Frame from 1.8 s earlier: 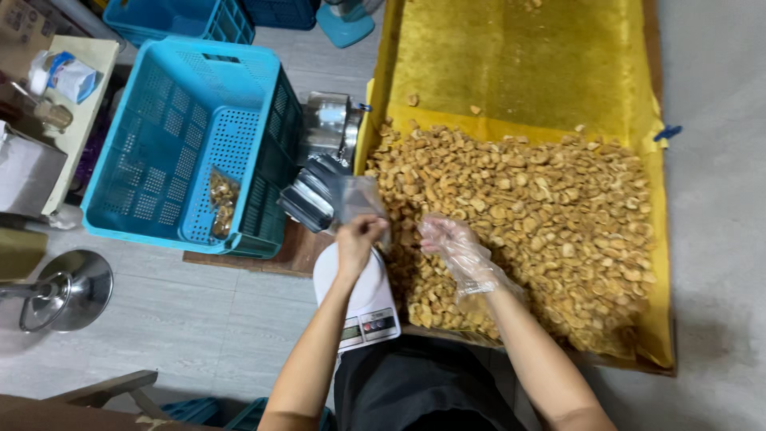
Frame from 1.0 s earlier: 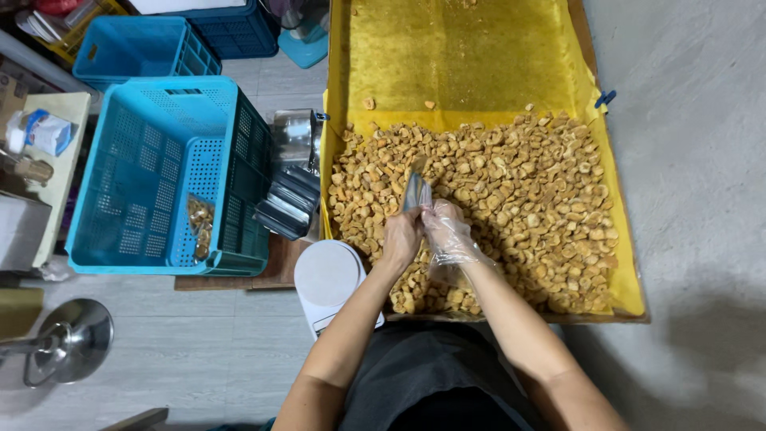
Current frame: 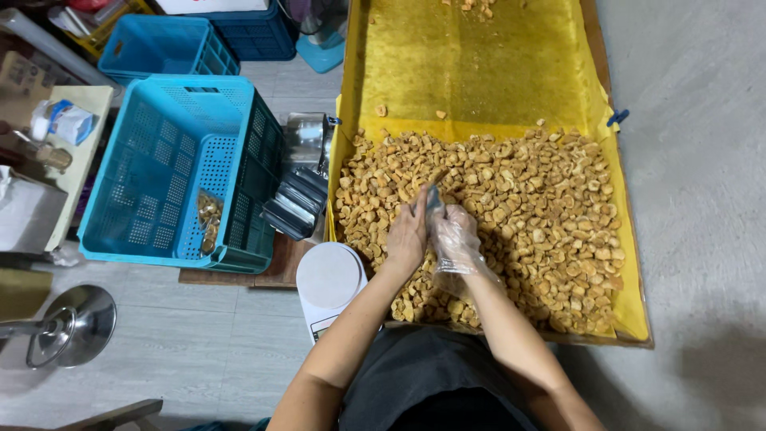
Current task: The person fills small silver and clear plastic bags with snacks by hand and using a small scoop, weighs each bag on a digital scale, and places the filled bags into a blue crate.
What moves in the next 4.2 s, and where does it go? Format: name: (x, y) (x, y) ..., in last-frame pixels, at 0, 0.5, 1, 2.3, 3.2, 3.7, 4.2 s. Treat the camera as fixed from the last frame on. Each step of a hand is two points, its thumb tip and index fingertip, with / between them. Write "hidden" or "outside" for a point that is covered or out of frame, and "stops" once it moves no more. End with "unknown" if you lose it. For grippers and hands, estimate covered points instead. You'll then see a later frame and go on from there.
silver and clear plastic bag: (433, 201) (447, 215) (463, 244) (441, 234) (457, 227) (464, 227) (459, 198)
left hand: (411, 235)/(423, 184) (392, 214)/(368, 185) (401, 230)/(409, 220) (399, 222)/(398, 223) (397, 212)/(403, 216) (441, 223)/(446, 221) (439, 205)/(460, 181)
right hand: (438, 209)/(435, 217) (461, 225)/(461, 217) (492, 251)/(492, 241) (476, 244)/(466, 240) (510, 239)/(498, 235) (467, 228)/(472, 222) (495, 172)/(499, 153)

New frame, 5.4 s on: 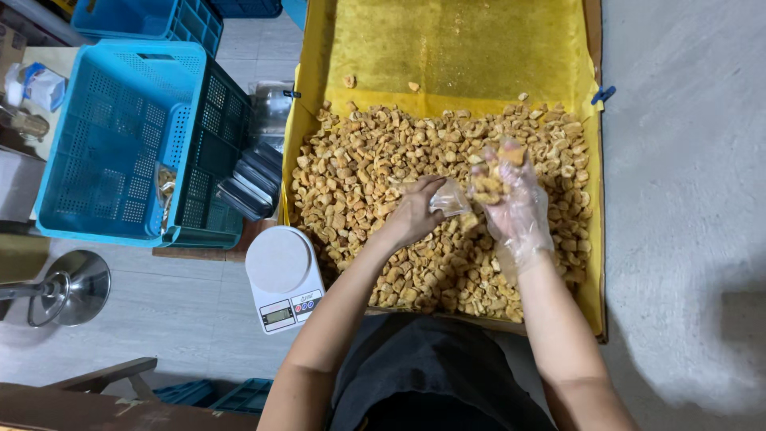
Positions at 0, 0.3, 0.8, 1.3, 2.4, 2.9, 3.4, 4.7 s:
silver and clear plastic bag: (450, 200) (461, 207) (460, 201) (437, 204) (460, 205) (458, 198) (421, 213) (462, 201)
left hand: (436, 211)/(442, 177) (458, 216)/(456, 179) (461, 208)/(450, 175) (425, 211)/(423, 172) (447, 219)/(449, 177) (449, 206)/(449, 168) (415, 209)/(417, 180) (455, 210)/(458, 176)
right hand: (503, 165)/(498, 147) (510, 154)/(496, 143) (488, 164)/(474, 159) (472, 253)/(503, 228) (499, 155)/(496, 153) (512, 150)/(499, 146) (453, 283)/(455, 254) (485, 165)/(484, 151)

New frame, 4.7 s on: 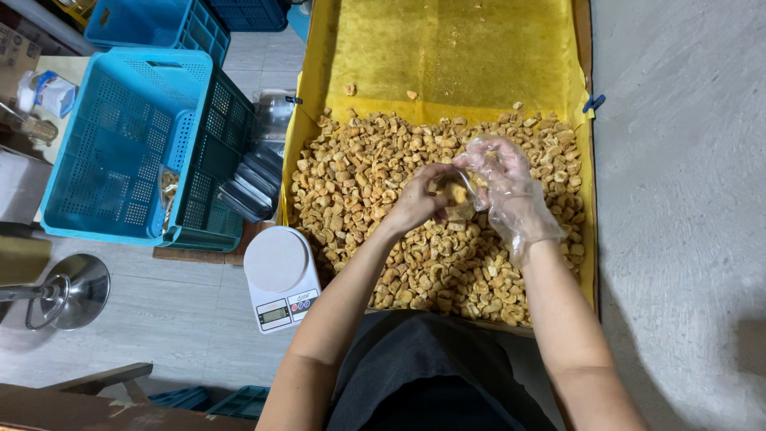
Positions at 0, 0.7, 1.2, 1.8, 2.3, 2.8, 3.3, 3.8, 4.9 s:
silver and clear plastic bag: (456, 195) (443, 199) (426, 200) (445, 196) (447, 196) (431, 200) (434, 201) (430, 204) (224, 269)
left hand: (449, 204)/(453, 171) (427, 200)/(437, 173) (412, 199)/(419, 173) (431, 202)/(435, 169) (428, 203)/(447, 177) (414, 209)/(428, 177) (417, 208)/(436, 176) (415, 206)/(427, 179) (192, 278)/(182, 250)
right hand: (478, 158)/(477, 145) (460, 248)/(461, 227) (471, 290)/(456, 265) (485, 151)/(487, 127) (503, 153)/(505, 137) (469, 274)/(468, 242) (478, 215)/(475, 206) (447, 179)/(441, 165) (341, 238)/(338, 228)

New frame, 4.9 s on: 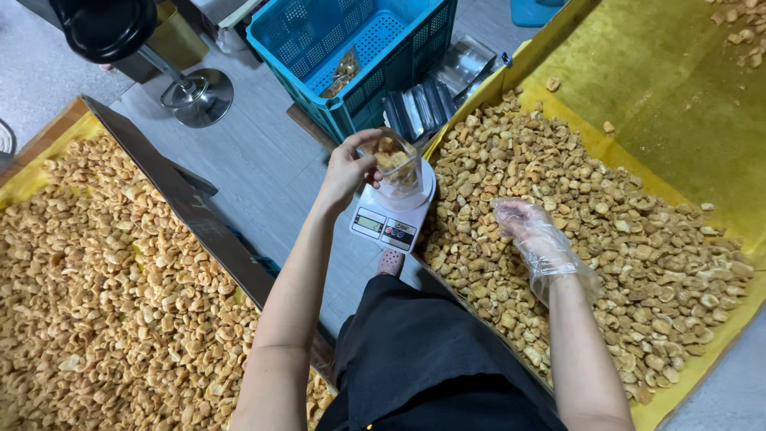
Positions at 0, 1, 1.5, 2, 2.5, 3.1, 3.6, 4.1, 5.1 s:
silver and clear plastic bag: (399, 170) (395, 164) (429, 139) (514, 160) (493, 252) (473, 248) (480, 250) (431, 240) (377, 40)
left hand: (373, 158)/(380, 131) (383, 182)/(375, 119) (419, 120)/(421, 116) (546, 87)/(520, 81) (516, 191)/(510, 184) (518, 182)/(512, 178) (466, 194)/(460, 185) (425, 183)/(439, 177) (369, 27)/(374, 14)
right hand: (498, 217)/(497, 206) (473, 206)/(476, 195) (463, 212)/(460, 206) (585, 178)/(563, 172) (530, 197)/(532, 198) (514, 189)/(510, 189) (523, 191)/(522, 197) (453, 171)/(449, 176) (382, 11)/(376, 8)

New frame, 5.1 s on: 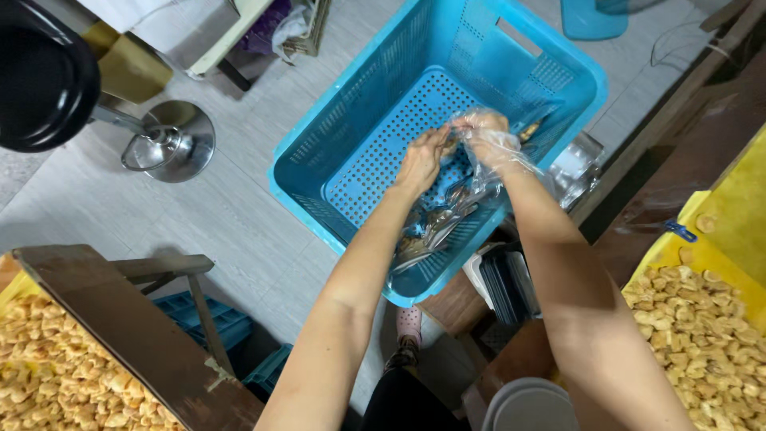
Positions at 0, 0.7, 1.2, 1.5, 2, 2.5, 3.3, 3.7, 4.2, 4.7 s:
silver and clear plastic bag: hidden hidden hidden hidden (482, 286) (602, 393) outside outside outside outside
left hand: (441, 145)/(448, 126) (442, 154)/(441, 154) (423, 152)/(412, 152) (467, 234)/(468, 242) (474, 287)/(469, 280) (621, 428)/(616, 412) outside outside outside outside
right hand: (463, 127)/(454, 122) (462, 149)/(462, 145) (534, 156)/(520, 125) (616, 260)/(622, 239) outside/(633, 430) outside outside outside outside outside

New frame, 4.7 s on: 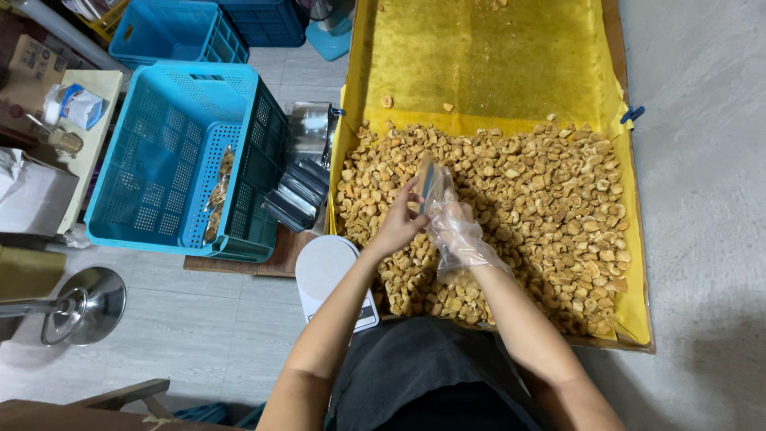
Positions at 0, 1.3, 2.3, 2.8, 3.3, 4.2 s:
silver and clear plastic bag: (433, 192) (439, 207) (452, 193) (393, 195) (389, 188) (500, 203)
left hand: (423, 219)/(410, 183) (399, 196)/(400, 191) (437, 189)/(453, 180) (374, 215)/(388, 174) (368, 206)/(378, 171) (499, 218)/(491, 184)
right hand: (432, 205)/(429, 199) (471, 218)/(466, 212) (459, 200)/(451, 170) (408, 203)/(417, 164) (426, 229)/(417, 195) (549, 159)/(543, 148)

